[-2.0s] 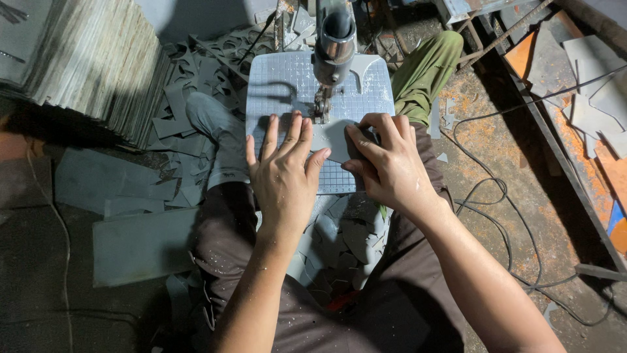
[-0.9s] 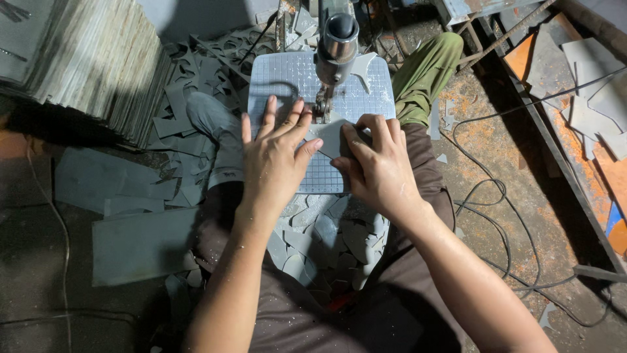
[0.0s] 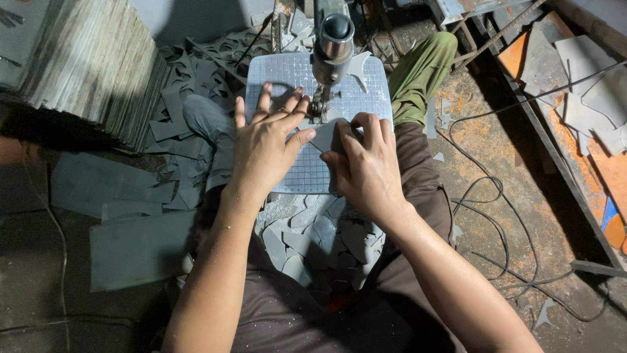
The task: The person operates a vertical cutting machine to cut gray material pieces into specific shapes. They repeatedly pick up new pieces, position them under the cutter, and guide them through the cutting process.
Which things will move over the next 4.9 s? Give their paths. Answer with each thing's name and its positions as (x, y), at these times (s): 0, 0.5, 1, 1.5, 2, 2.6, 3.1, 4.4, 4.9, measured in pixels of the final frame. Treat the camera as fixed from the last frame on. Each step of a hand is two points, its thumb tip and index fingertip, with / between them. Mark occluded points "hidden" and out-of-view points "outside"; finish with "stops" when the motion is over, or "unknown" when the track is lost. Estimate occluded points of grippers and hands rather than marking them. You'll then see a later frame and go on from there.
left hand: (315, 133)/(308, 104) (313, 129)/(309, 102) (312, 136)/(296, 113) (322, 138)/(302, 109) (322, 134)/(304, 107) (322, 131)/(306, 99) (318, 128)/(306, 97) (324, 173)/(301, 126) (315, 167)/(301, 122)
right hand: (323, 158)/(340, 126) (321, 155)/(339, 123) (320, 153)/(345, 114) (339, 173)/(343, 143) (338, 169)/(348, 138) (338, 168)/(348, 135) (354, 165)/(340, 136) (330, 180)/(342, 125) (325, 178)/(340, 129)

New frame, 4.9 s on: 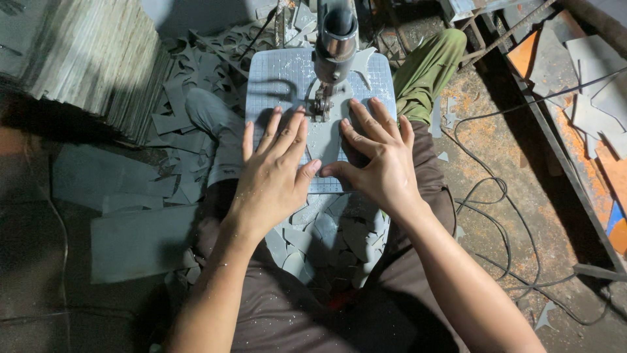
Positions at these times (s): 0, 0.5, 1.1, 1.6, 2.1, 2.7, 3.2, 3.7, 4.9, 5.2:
curved gray material piece: (325, 131) (325, 129) (323, 124) (322, 124) (321, 121) (322, 116) (320, 113) (320, 107) (325, 101) (325, 101)
left hand: (316, 164)/(302, 117) (316, 149)/(302, 111) (307, 137)/(298, 106) (318, 156)/(298, 119) (312, 150)/(296, 113) (307, 145)/(297, 111) (299, 138)/(294, 109) (289, 125)/(291, 105) (290, 109)/(286, 88) (291, 108)/(285, 86)
right hand: (326, 174)/(343, 125) (325, 170)/(340, 128) (348, 148)/(339, 127) (348, 148)/(337, 124) (348, 148)/(336, 119) (347, 150)/(336, 119) (351, 156)/(345, 116) (351, 157)/(342, 120) (345, 155)/(340, 119) (345, 155)/(341, 120)

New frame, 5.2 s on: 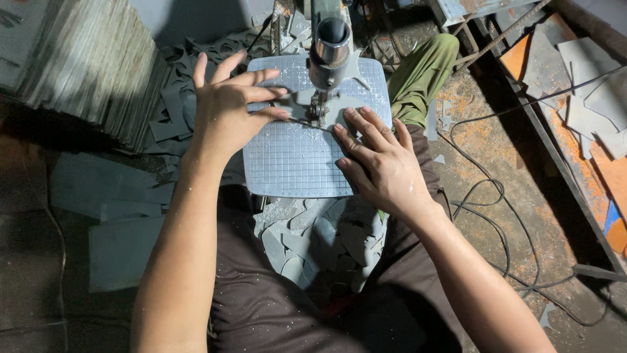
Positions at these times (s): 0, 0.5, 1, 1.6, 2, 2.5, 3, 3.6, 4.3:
curved gray material piece: (320, 110) (321, 111) (321, 114) (320, 113) (318, 109) (319, 111) (326, 174) hidden hidden
pointed gray offcut: (353, 68) (353, 68) (353, 68) (353, 68) (353, 68) (356, 78) (359, 87) (389, 141) hidden
left hand: (287, 117)/(281, 95) (288, 121)/(283, 99) (282, 119)/(283, 107) (286, 121)/(283, 103) (286, 119)/(277, 95) (283, 84)/(283, 63) (302, 167)/(303, 164) (341, 230)/(353, 218) (317, 219)/(310, 215)
right hand: (341, 164)/(336, 128) (342, 164)/(339, 124) (343, 161)/(347, 118) (343, 153)/(350, 105) (352, 123)/(347, 93) (352, 99)/(350, 73) (355, 129)/(369, 100) (398, 192)/(417, 153) (364, 163)/(365, 151)

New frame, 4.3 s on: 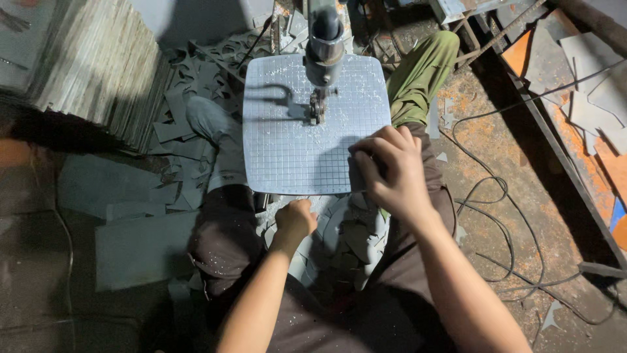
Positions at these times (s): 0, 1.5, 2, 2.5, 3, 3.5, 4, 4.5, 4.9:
curved gray material piece: hidden (323, 178) (327, 175) (356, 173) (343, 165) (331, 165) (332, 153) stops
left hand: (314, 216)/(307, 211) (298, 155)/(293, 157) (318, 192)/(293, 151) (358, 242)/(352, 209) (288, 192)/(311, 175) (320, 189)/(295, 158) (325, 174)/(302, 140) (326, 168)/(302, 137) (327, 167)/(303, 135)
right hand: (361, 157)/(361, 146) (365, 181)/(361, 150) (364, 192)/(363, 173) (369, 210)/(361, 213) (373, 197)/(370, 194) (360, 186)/(363, 160) (362, 180)/(364, 151) (362, 174)/(364, 146) (361, 174)/(364, 144)

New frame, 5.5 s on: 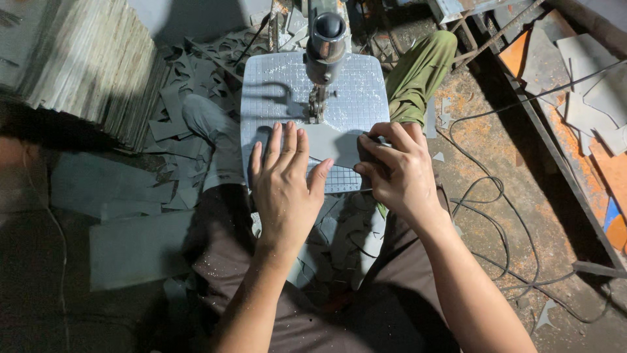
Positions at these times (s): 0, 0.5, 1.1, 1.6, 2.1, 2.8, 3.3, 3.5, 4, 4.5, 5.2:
curved gray material piece: (328, 146) (328, 145) (329, 144) (328, 142) (328, 142) (326, 138) (325, 138) (325, 136) (324, 134) (320, 131) (320, 129)
left hand: (330, 160)/(301, 130) (329, 159)/(301, 127) (334, 156)/(300, 122) (336, 154)/(300, 117) (334, 151)/(300, 113) (329, 149)/(300, 111) (328, 146)/(302, 107) (327, 144)/(302, 103) (324, 142)/(303, 97) (317, 140)/(302, 93) (317, 137)/(311, 89)
right hand: (357, 171)/(361, 139) (357, 170)/(361, 141) (354, 170)/(360, 141) (351, 170)/(360, 143) (350, 167)/(358, 141) (342, 169)/(355, 145) (338, 167)/(353, 144) (336, 166)/(352, 144) (328, 163)/(346, 143) (320, 160)/(340, 147) (315, 154)/(336, 142)

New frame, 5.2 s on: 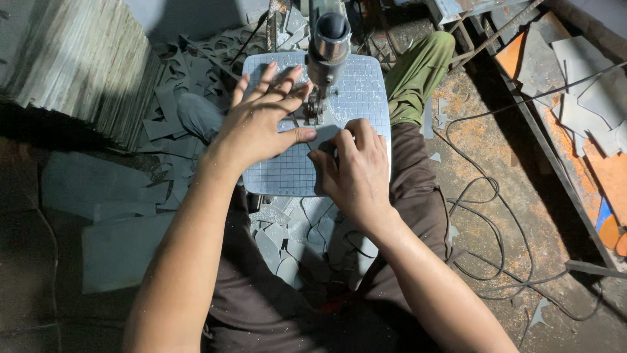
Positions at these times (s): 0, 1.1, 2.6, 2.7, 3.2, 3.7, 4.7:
left hand: (316, 138)/(310, 89) (317, 143)/(297, 96) (317, 151)/(312, 93) (315, 151)/(310, 98) (300, 149)/(307, 89) (302, 142)/(312, 85) (306, 152)/(291, 123)
right hand: (314, 155)/(336, 144) (322, 176)/(329, 146) (316, 182)/(335, 126) (312, 181)/(335, 127) (294, 171)/(330, 129) (286, 165)/(322, 136) (343, 115)/(356, 105)

